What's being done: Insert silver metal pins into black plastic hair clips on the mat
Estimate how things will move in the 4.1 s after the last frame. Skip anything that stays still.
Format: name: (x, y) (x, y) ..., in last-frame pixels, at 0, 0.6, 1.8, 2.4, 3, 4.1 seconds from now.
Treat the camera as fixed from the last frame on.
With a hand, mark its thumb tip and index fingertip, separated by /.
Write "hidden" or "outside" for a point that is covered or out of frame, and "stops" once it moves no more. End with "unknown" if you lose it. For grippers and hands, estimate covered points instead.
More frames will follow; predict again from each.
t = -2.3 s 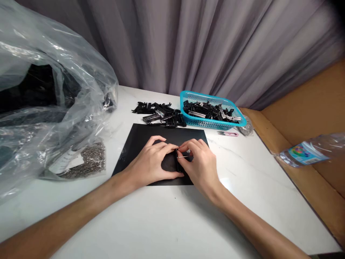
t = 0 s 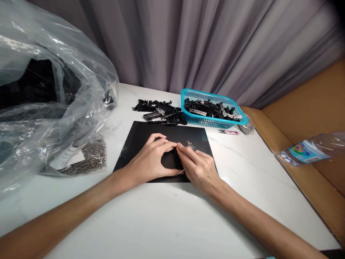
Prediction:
black plastic hair clip: (177, 158) (178, 159) (179, 159) (178, 159) (178, 159) (166, 122)
left hand: (179, 170)/(179, 149) (182, 174)/(179, 147) (184, 174)/(179, 148) (184, 173)/(181, 149) (182, 173)/(180, 148) (147, 128)/(154, 120)
right hand: (186, 157)/(174, 149) (213, 137)/(198, 139) (189, 143)/(187, 143) (186, 146)/(185, 147) (204, 131)/(197, 141) (181, 124)/(183, 131)

